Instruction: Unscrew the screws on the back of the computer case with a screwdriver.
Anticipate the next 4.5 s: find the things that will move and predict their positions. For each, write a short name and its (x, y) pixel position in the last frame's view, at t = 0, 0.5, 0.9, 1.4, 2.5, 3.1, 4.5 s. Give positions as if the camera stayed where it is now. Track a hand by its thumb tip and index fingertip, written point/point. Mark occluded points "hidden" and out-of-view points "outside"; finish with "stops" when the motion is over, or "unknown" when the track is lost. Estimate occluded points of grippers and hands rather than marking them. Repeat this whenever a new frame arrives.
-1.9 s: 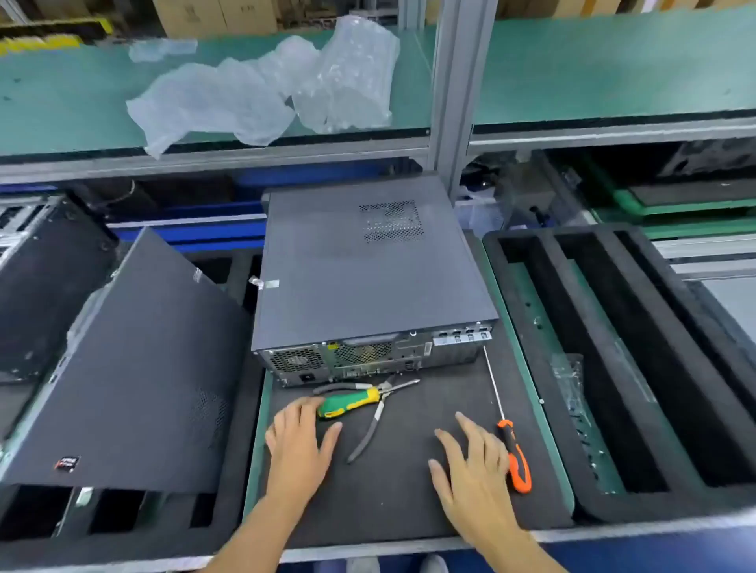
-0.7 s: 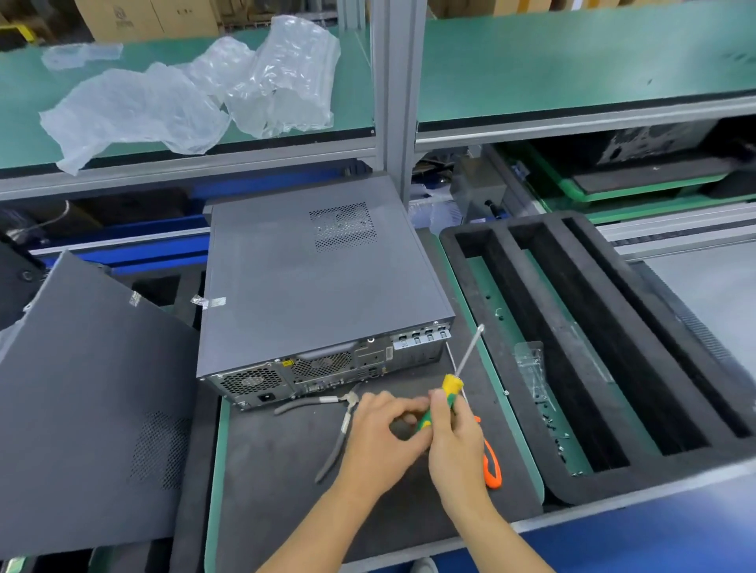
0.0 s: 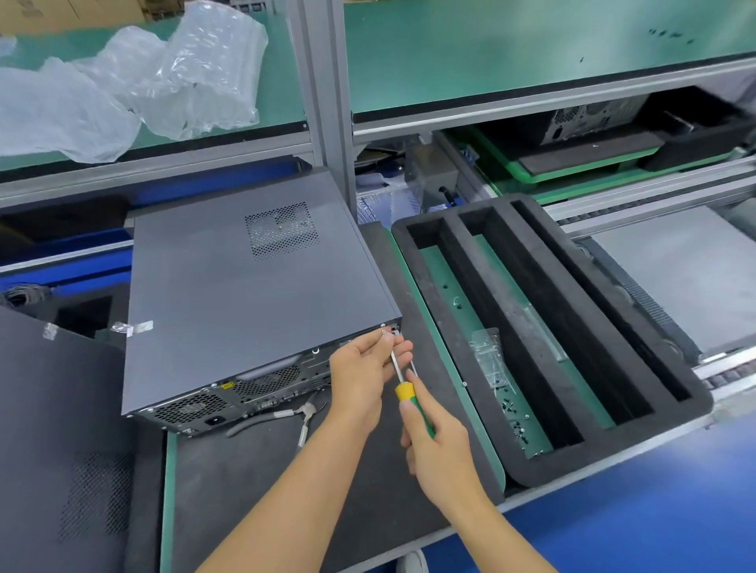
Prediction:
green and yellow screwdriver: (408, 395) (410, 389) (408, 386) (409, 385) (418, 385) (420, 381) (415, 390)
right hand: (405, 401)/(407, 368) (408, 394)/(412, 360) (401, 400)/(408, 358) (422, 389)/(392, 398) (411, 418)/(421, 423) (423, 403)/(426, 412) (402, 427)/(434, 426)

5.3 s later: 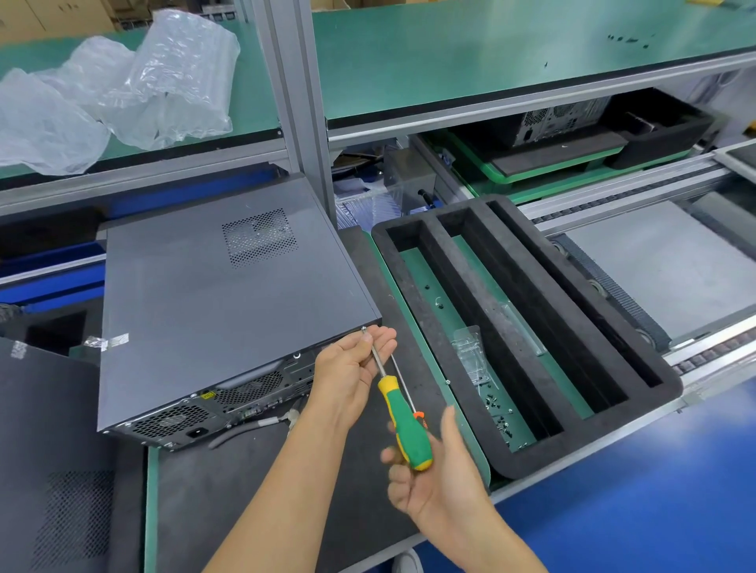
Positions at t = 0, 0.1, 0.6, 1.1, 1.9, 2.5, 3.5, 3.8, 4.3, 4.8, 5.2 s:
green and yellow screwdriver: (392, 396) (393, 395) (396, 396) (401, 390) (407, 386) (447, 405) (275, 473) (238, 484) (227, 473) (198, 481) (197, 481)
left hand: (371, 339)/(379, 333) (371, 338)/(380, 333) (371, 338)/(380, 333) (371, 336)/(380, 332) (362, 323)/(378, 330) (358, 382)/(362, 371) (234, 424)/(244, 414) (202, 419)/(209, 404) (198, 407)/(211, 399) (199, 399)/(208, 400) (201, 409)/(214, 400)
right hand: (441, 403)/(386, 426) (426, 412)/(375, 433) (434, 396)/(402, 411) (395, 426)/(422, 412) (409, 420)/(422, 396) (461, 424)/(468, 415) (293, 500)/(294, 512) (257, 498)/(237, 524) (243, 490)/(217, 505) (219, 490)/(165, 510) (207, 491)/(188, 526)

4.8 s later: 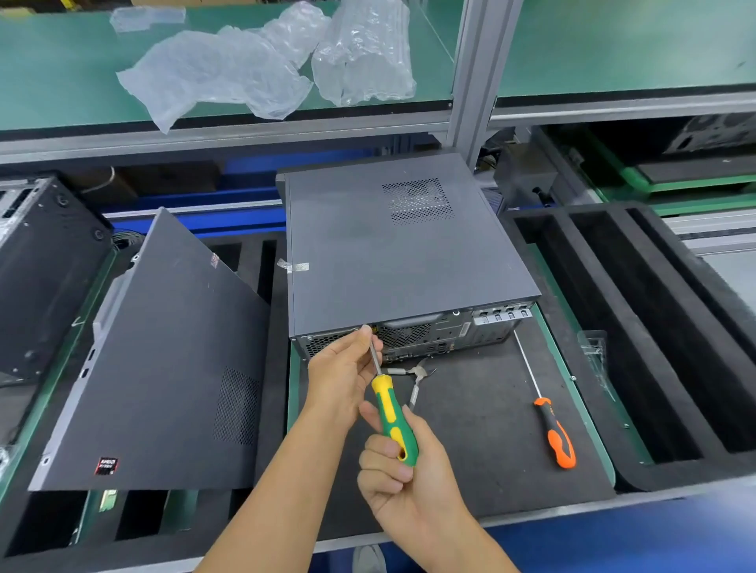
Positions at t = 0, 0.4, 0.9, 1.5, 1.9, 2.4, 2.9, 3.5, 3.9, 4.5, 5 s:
right hand: (400, 406)/(360, 409) (393, 404)/(371, 429) (399, 409)/(364, 413) (394, 414)/(355, 415) (386, 401)/(387, 416) (377, 410)/(347, 421) (387, 417)/(341, 428) (403, 412)/(345, 435) (380, 410)/(377, 424) (373, 414)/(389, 409) (383, 417)/(379, 415)

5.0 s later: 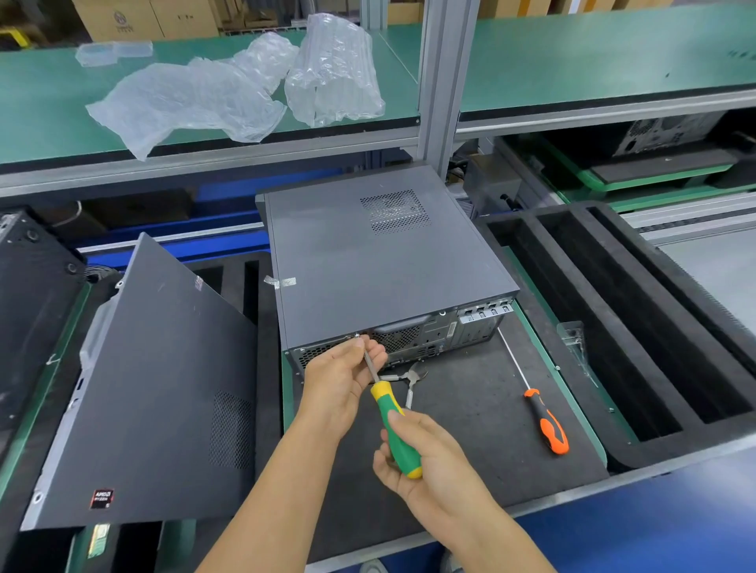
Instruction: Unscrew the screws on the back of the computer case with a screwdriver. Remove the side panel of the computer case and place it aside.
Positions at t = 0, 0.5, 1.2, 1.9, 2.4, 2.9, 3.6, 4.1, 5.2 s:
green and yellow screwdriver: (385, 401) (375, 404) (376, 403) (378, 404) (371, 408) (391, 406) (470, 425) (455, 420) (455, 423)
small silver screw: (357, 337) (357, 336) (358, 337) (357, 337) (357, 337) hidden hidden hidden (379, 411)
left hand: (364, 343)/(371, 341) (366, 342)/(371, 341) (365, 340)/(370, 340) (362, 339)/(371, 340) (360, 341)/(369, 341) (359, 336)/(369, 341) (366, 419)/(371, 411) (388, 406)/(382, 417) (392, 352)/(372, 269)
right hand: (383, 418)/(378, 418) (385, 421)/(351, 437) (376, 420)/(365, 425) (378, 426)/(375, 425) (386, 421)/(350, 444) (398, 416)/(395, 433) (477, 437)/(478, 450) (454, 434)/(470, 431) (437, 337)/(407, 271)

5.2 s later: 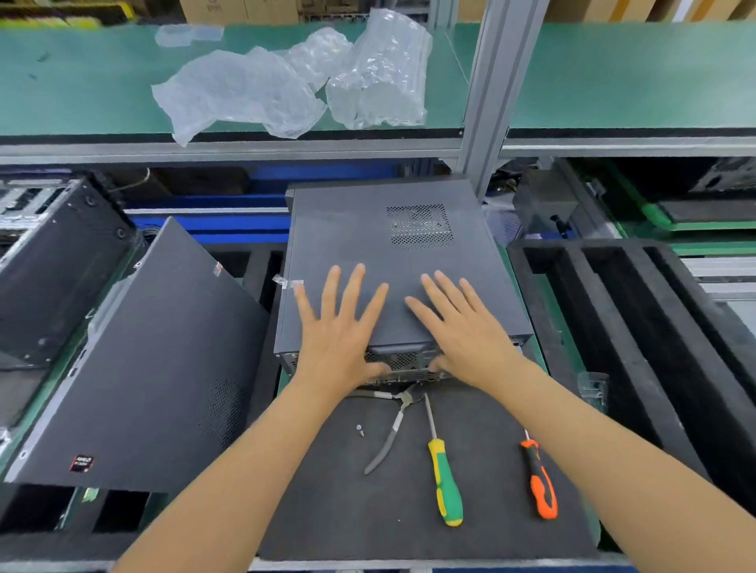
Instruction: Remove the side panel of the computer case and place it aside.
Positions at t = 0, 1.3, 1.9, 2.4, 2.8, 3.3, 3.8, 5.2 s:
dark grey vented side panel: (392, 262) (396, 265) (400, 248) (399, 259) (405, 266) (509, 283) (735, 375) outside
left hand: (384, 373)/(377, 286) (395, 367)/(381, 295) (393, 337)/(365, 287) (291, 253)/(272, 261) (319, 273)/(319, 267) (411, 267)/(411, 256) (605, 308)/(608, 305) outside/(741, 297)
right hand: (435, 366)/(414, 294) (413, 363)/(422, 298) (424, 308)/(405, 270) (434, 328)/(410, 299) (449, 312)/(418, 299) (552, 354)/(517, 327) outside/(733, 408) outside

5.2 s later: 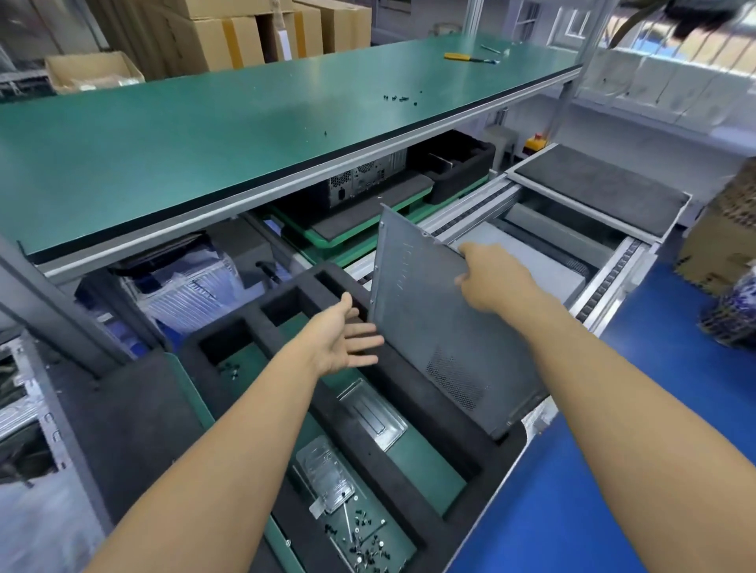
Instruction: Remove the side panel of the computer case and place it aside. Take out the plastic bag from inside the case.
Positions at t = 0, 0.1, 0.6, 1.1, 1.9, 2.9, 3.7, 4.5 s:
dark grey vented side panel: (455, 325) (454, 323) (464, 327) (325, 388) (325, 388) (325, 388) hidden hidden
translucent plastic bag: (35, 526) (35, 526) (35, 526) (35, 526) (35, 526) outside outside outside
left hand: (351, 295)/(360, 313) (345, 311)/(357, 328) (334, 366)/(346, 378) (191, 452)/(224, 436) outside outside outside outside
right hand: (466, 275)/(467, 266) (463, 276)/(465, 263) (484, 288)/(469, 243) (205, 440)/(195, 424) outside outside outside outside

